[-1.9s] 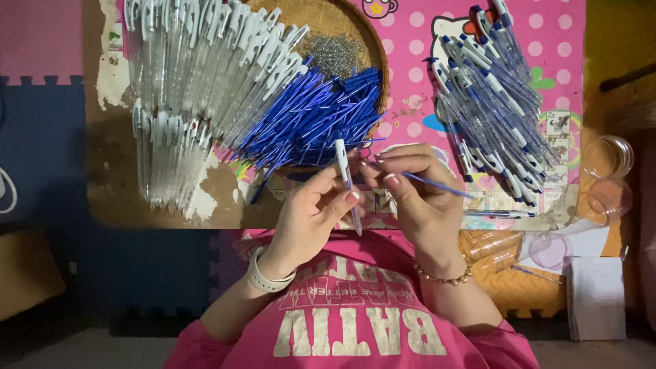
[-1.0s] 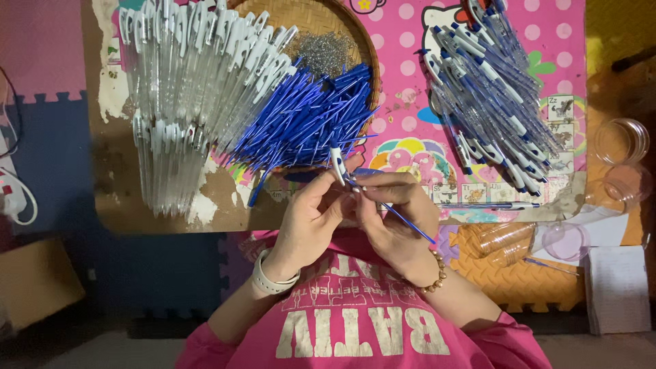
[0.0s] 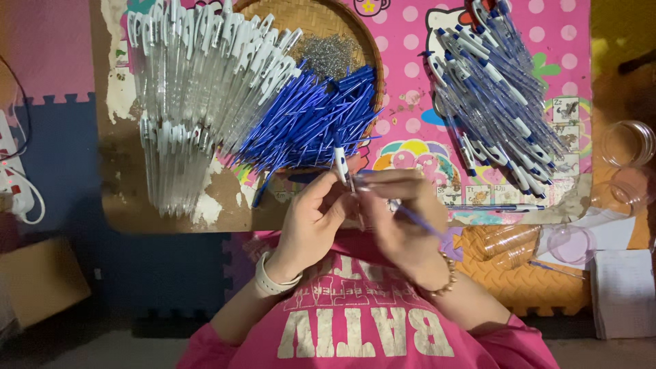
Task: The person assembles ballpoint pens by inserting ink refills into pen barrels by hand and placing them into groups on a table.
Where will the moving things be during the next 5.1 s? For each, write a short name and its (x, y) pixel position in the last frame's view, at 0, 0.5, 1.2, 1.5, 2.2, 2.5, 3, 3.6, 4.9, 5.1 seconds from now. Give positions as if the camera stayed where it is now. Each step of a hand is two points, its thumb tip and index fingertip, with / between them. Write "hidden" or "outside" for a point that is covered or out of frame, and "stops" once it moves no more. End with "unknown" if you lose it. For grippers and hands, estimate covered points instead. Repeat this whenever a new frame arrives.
thin blue ink refill: (410, 215) (414, 150) (408, 137) (422, 140) (448, 131) (450, 140) (480, 144) (445, 146) (392, 153) hidden
clear pen barrel with white clip: (350, 186) (342, 194) (319, 155) (314, 152) (276, 132) (306, 125) (262, 49) (166, 172) hidden hidden
blue ink refill: (352, 193) (340, 198) (323, 155) (357, 147) (352, 128) (362, 127) (396, 133) (361, 146) hidden hidden
left hand: (354, 193)/(356, 162) (340, 202)/(362, 195) (297, 155)/(323, 142) (306, 157)/(321, 136) (280, 142)/(280, 116) (309, 126)/(306, 122) (262, 62)/(254, 32) (163, 182)/(156, 170) (248, 175)/(241, 165) (242, 184)/(237, 174)
right hand: (358, 187)/(368, 190) (369, 150)/(365, 155) (381, 131)/(346, 136) (371, 150)/(367, 138) (389, 130)/(392, 122) (399, 127)/(401, 122) (424, 133)/(425, 130) (387, 144)/(393, 140) (349, 154)/(344, 117) (336, 148)/(326, 118)

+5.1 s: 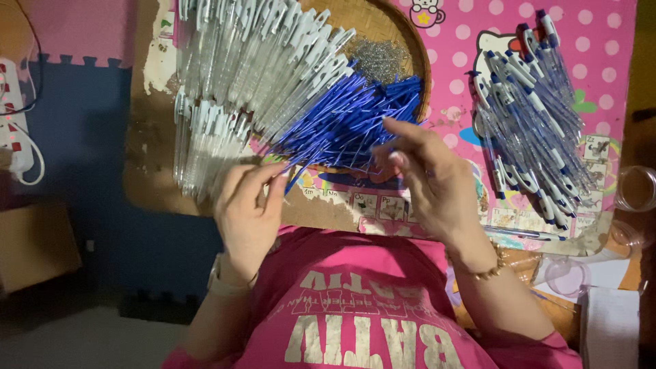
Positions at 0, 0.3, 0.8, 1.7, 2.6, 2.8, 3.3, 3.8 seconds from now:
thin blue ink refill: hidden hidden hidden hidden (448, 188) (462, 184) (450, 212) (450, 220)
clear pen barrel with white clip: hidden hidden hidden (466, 187) (387, 182) (389, 185) (394, 187) (394, 187)
left hand: (283, 176)/(282, 165) (311, 134)/(314, 126) (347, 141)/(352, 129) (430, 205)/(456, 196) (393, 198)/(400, 187) (390, 198)/(398, 188) (392, 193)/(405, 183) (393, 198)/(405, 184)
right hand: (395, 155)/(389, 124) (383, 120)/(354, 103) (556, 139)/(542, 126) (470, 203)/(482, 178) (423, 189)/(438, 184) (434, 185)/(440, 177) (418, 192)/(434, 196) (414, 192)/(429, 199)

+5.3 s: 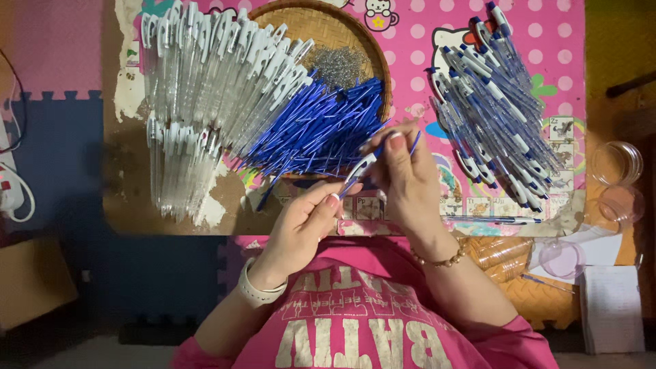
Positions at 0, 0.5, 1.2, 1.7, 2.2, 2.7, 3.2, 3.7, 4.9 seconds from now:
thin blue ink refill: (414, 145) (406, 135) (411, 143) (414, 138) (408, 146) (439, 125) (475, 113) (490, 103) (495, 118)
clear pen barrel with white clip: (346, 184) (337, 179) (332, 177) (334, 182) (332, 185) (330, 172) (290, 156) (348, 76) (324, 37)
blue ink refill with push cap: (345, 187) (336, 181) (337, 173) (340, 175) (338, 179) (380, 139) (412, 104) (415, 89) (423, 114)
left hand: (336, 201)/(356, 194) (322, 190)/(345, 188) (322, 187)/(331, 167) (323, 194)/(346, 182) (315, 198)/(338, 192) (311, 184)/(326, 165) (279, 170)/(287, 155) (347, 102)/(343, 101) (321, 53)/(323, 48)
right hand: (398, 132)/(376, 139) (385, 124)/(365, 130) (371, 129)/(367, 135) (369, 134)/(361, 134) (379, 134)/(366, 135) (424, 107)/(412, 106) (463, 90)/(455, 88) (467, 76)/(468, 80) (452, 102)/(454, 113)

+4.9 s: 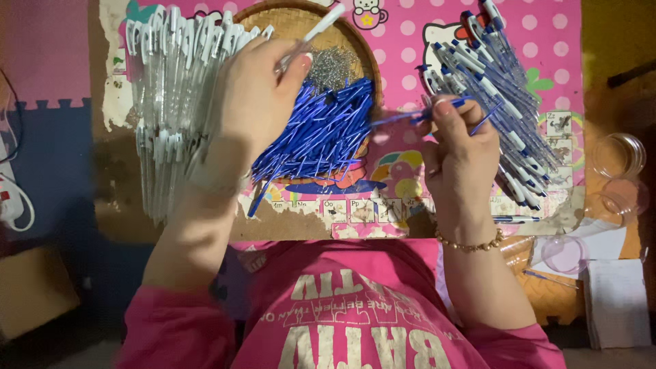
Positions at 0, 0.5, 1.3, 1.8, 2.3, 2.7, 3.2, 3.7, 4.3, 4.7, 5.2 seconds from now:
thin blue ink refill: (484, 120) (370, 105) (560, 130) (518, 152) (475, 175) (440, 193) (403, 195) (392, 208) (387, 208) (365, 240) (382, 161)
clear pen barrel with white clip: (305, 41) (135, 161) (161, 175) hidden hidden hidden hidden hidden hidden hidden hidden
blue ink refill with push cap: (410, 117) (319, 107) hidden hidden hidden hidden hidden hidden hidden hidden hidden
clear pen barrel with white clip: hidden hidden hidden (438, 133) (404, 207) (336, 181) (331, 186) (335, 187) (338, 186) (336, 173) (333, 185)
blue pen push cap: hidden hidden hidden hidden (420, 210) (358, 140) (351, 140) (356, 141) (345, 141) (344, 136) hidden
left hand: (302, 58)/(306, 52) (131, 176)/(137, 163) (174, 188)/(161, 172) (281, 200)/(282, 181) (382, 203)/(389, 198) (330, 186)/(345, 167) (329, 186)/(346, 174) (334, 189)/(345, 170) (341, 190)/(346, 165) (335, 189)/(338, 163) (326, 192)/(334, 173)
right hand: (438, 104)/(442, 115) (324, 128)/(331, 117) (504, 121)/(500, 112) (451, 160)/(468, 161) (398, 215)/(401, 200) (497, 181)/(400, 195) (361, 180)/(378, 178) (351, 189)/(363, 189) (345, 187)/(354, 189) (337, 195)/(333, 192) (349, 149)/(342, 152)

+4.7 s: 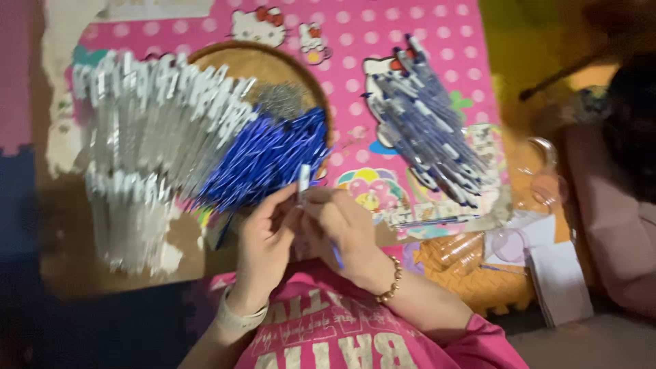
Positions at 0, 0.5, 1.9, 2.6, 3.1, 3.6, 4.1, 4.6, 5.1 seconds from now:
thin blue ink refill: (336, 253) (343, 179) (330, 214) (336, 217) (333, 228) (335, 243) (338, 245) (331, 243) (340, 238)
clear pen barrel with white clip: (302, 195) (301, 205) (279, 205) (287, 207) (287, 206) (289, 208) stops
blue pen push cap: (306, 160) hidden (268, 160) (278, 164) stops
left hand: (303, 210)/(303, 185) (295, 213)/(300, 194) (277, 204)/(285, 182) (288, 207)/(295, 187) (290, 207)/(295, 187) (293, 211)/(299, 196) (296, 210)/(303, 194) (288, 210)/(292, 196) (290, 210)/(297, 195)
right hand: (305, 215)/(302, 212) (312, 171)/(306, 175) (289, 212)/(294, 198) (294, 206)/(307, 204) (296, 206)/(299, 212) (295, 223)/(300, 224) (297, 218)/(301, 226) (298, 217)/(307, 233) (308, 220)/(308, 218)

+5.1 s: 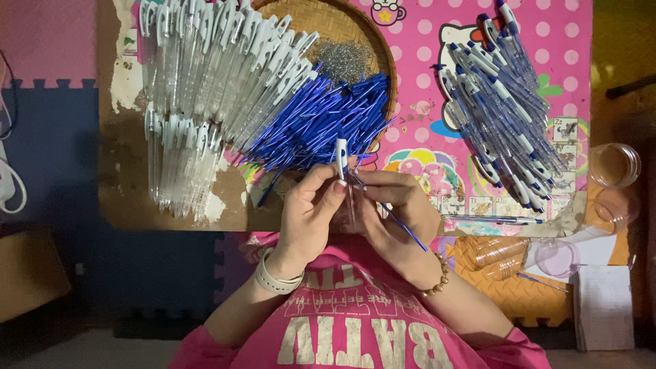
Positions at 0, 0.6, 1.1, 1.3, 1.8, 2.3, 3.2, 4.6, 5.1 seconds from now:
thin blue ink refill: (395, 219) (393, 221) (391, 219) (404, 224) (413, 146) (426, 119) (439, 118) (351, 138) hidden
clear pen barrel with white clip: (345, 182) (348, 184) (346, 182) (344, 181) (343, 180) (316, 160) (265, 126) (144, 161) hidden
blue ink refill: (346, 184) (349, 185) (347, 184) (345, 183) (343, 181) (354, 136) (358, 120) hidden hidden
blue pen push cap: (341, 134) (346, 139) (341, 138) (341, 137) (370, 142) (384, 104) (410, 102) hidden hidden
left hand: (345, 181)/(354, 167) (348, 183)/(356, 172) (347, 181)/(354, 166) (343, 181)/(351, 166) (337, 183)/(353, 177) (308, 165)/(320, 147) (254, 124)/(262, 112) (133, 190)/(149, 172) (174, 169)/(165, 151)
right hand: (363, 194)/(363, 192) (356, 194)/(359, 208) (372, 185)/(362, 197) (383, 179)/(366, 190) (374, 142)/(369, 145) (378, 117)/(372, 112) (398, 115)/(410, 112) (356, 111)/(343, 114) (469, 126)/(457, 116)

